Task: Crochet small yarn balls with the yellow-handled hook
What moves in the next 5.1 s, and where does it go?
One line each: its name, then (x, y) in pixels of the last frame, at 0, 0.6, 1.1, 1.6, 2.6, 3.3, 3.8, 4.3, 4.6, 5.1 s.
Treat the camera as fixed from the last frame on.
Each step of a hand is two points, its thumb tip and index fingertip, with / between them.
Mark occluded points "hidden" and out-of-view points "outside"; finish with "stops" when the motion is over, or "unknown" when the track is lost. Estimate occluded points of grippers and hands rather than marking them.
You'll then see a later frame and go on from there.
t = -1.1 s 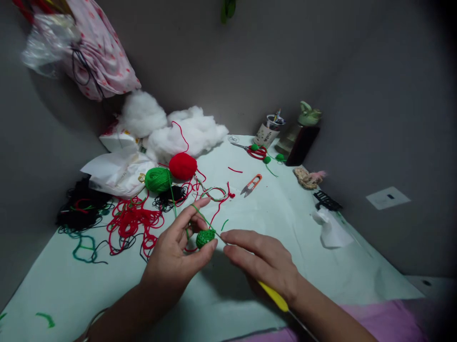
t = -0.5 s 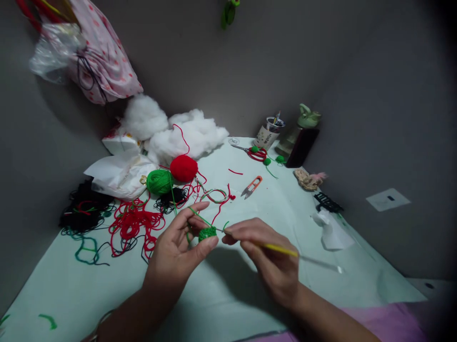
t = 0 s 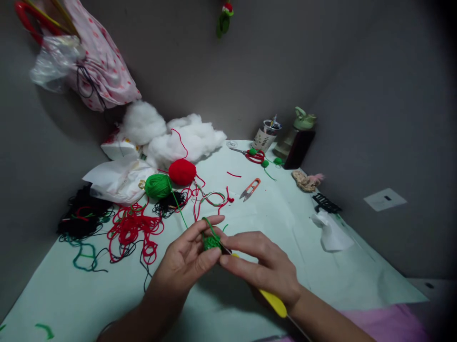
yellow-handled crochet hook: (268, 295) (272, 289) (239, 299) (269, 244) (267, 230) (275, 239) (283, 248) (270, 304) (291, 265) (266, 220)
small green crocheted ball: (212, 244) (205, 240) (199, 238) (209, 246) (219, 250) (217, 249) (219, 251) (226, 253) (218, 251) (214, 251)
left hand: (221, 242)/(220, 218) (210, 229)/(211, 216) (207, 233)/(210, 230) (211, 229)/(219, 223) (228, 256)/(219, 212) (225, 253)/(219, 216) (225, 252)/(220, 216) (225, 245)/(229, 220) (217, 239)/(226, 216) (217, 236)/(226, 225)
right hand: (234, 265)/(220, 256) (233, 267)/(218, 257) (222, 272)/(205, 266) (240, 247)/(227, 243) (247, 240)/(238, 239) (249, 247)/(236, 247) (249, 251)/(235, 250) (233, 265)/(220, 263) (253, 256)/(239, 246) (253, 226)/(245, 232)

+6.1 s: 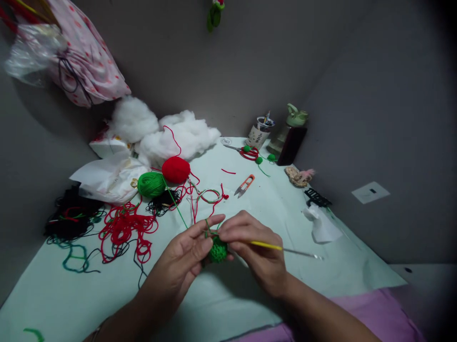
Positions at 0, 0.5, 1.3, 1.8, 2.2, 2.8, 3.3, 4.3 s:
yellow-handled crochet hook: (264, 245) (252, 267) (262, 223) (270, 225) (283, 265) (249, 294) (275, 287) (258, 212)
small green crocheted ball: (218, 250) (212, 238) (215, 240) (211, 243) (211, 243) (220, 247) (215, 248) (204, 241)
left hand: (216, 234)/(225, 217) (218, 242)/(210, 214) (211, 235)/(215, 213) (207, 231)/(214, 231) (211, 229)/(213, 232) (217, 236)/(224, 215) (213, 233)/(223, 216) (207, 224)/(221, 220)
right hand: (229, 243)/(218, 238) (227, 246)/(213, 236) (241, 229)/(233, 226) (251, 231)/(239, 234) (244, 256)/(222, 252) (218, 260)/(208, 265) (239, 265)/(225, 253) (244, 218)/(236, 222)

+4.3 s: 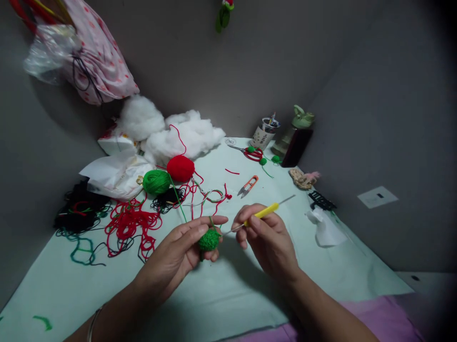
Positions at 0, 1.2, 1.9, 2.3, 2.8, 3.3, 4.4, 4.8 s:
yellow-handled crochet hook: (263, 213) (252, 276) (252, 272) (256, 244) (255, 224) (259, 213) (269, 239) (256, 225)
small green crocheted ball: (208, 239) (215, 254) (217, 255) (218, 247) (216, 249) (211, 254) (214, 253) (216, 252)
left hand: (212, 223)/(225, 219) (219, 231)/(218, 209) (221, 232)/(220, 211) (219, 232)/(214, 207) (220, 232)/(217, 209) (219, 233)/(219, 210) (221, 230)/(218, 207) (223, 234)/(216, 208)
right hand: (249, 218)/(241, 222) (223, 251)/(211, 241) (227, 245)/(213, 237) (227, 237)/(216, 231) (234, 228)/(224, 226) (245, 220)/(237, 220) (239, 235)/(227, 229) (228, 230)/(220, 227)

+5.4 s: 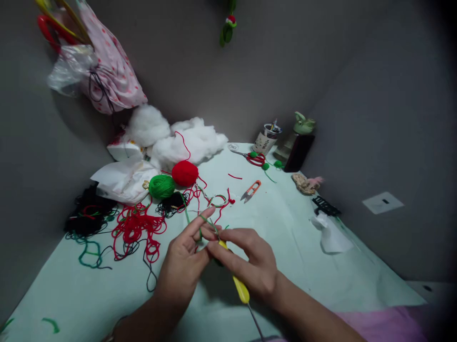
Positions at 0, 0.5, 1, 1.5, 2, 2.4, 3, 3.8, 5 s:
yellow-handled crochet hook: (237, 280) (257, 229) (255, 218) (259, 244) (269, 227) (249, 227) (167, 286) (223, 302) (239, 234)
small green crocheted ball: (217, 260) (218, 261) (213, 251) (210, 257) (208, 255) (210, 254) (166, 243) (203, 255) (195, 244)
orange thread snips: (251, 191) (251, 191) (251, 191) (251, 191) (251, 191) (251, 191) (252, 191) hidden (227, 225)
left hand: (227, 239)/(216, 210) (227, 238)/(223, 216) (222, 227)/(225, 217) (224, 235)/(213, 207) (223, 230)/(221, 214) (225, 232)/(218, 235) (158, 222)/(149, 230) (201, 246)/(195, 252) (216, 235)/(224, 235)
right hand: (224, 252)/(210, 246) (237, 229)/(228, 229) (237, 221)/(229, 220) (229, 240)/(217, 236) (245, 227)/(238, 224) (228, 234)/(220, 228) (250, 197)/(245, 198) (198, 249)/(209, 239) (220, 240)/(219, 250)

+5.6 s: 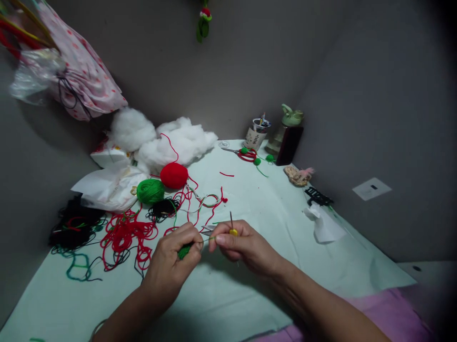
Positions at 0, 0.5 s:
small green crocheted ball: (184, 251) (197, 255)
left hand: (199, 240)/(197, 257) (216, 246)/(217, 259)
right hand: (214, 237)/(212, 250) (227, 216)/(228, 241)

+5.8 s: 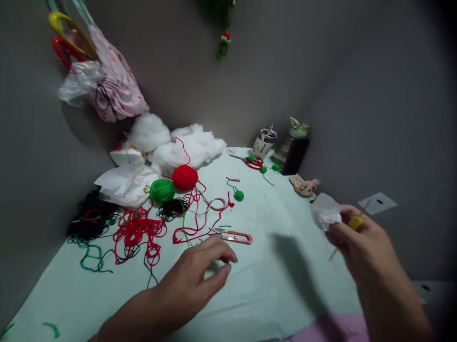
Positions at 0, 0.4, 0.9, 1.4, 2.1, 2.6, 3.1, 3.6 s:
yellow-handled crochet hook: (351, 226) (295, 225) (236, 225) hidden hidden (225, 145) hidden hidden
crumpled white tissue: (326, 212) (326, 231) (337, 227) (337, 227) (337, 227) (337, 227) hidden hidden
green ball of yarn: (162, 191) (162, 191) (162, 191) (166, 170) (171, 137) (212, 148) (216, 154) (219, 158)
red ball of yarn: (185, 178) (185, 178) (185, 178) (186, 175) (236, 143) (234, 144) (230, 146) (230, 146)
right hand: (320, 216)/(319, 212) (319, 217)/(316, 222) (232, 224)/(235, 234) (184, 184)/(194, 174) (231, 144)/(238, 140) (210, 148)/(210, 136) unknown

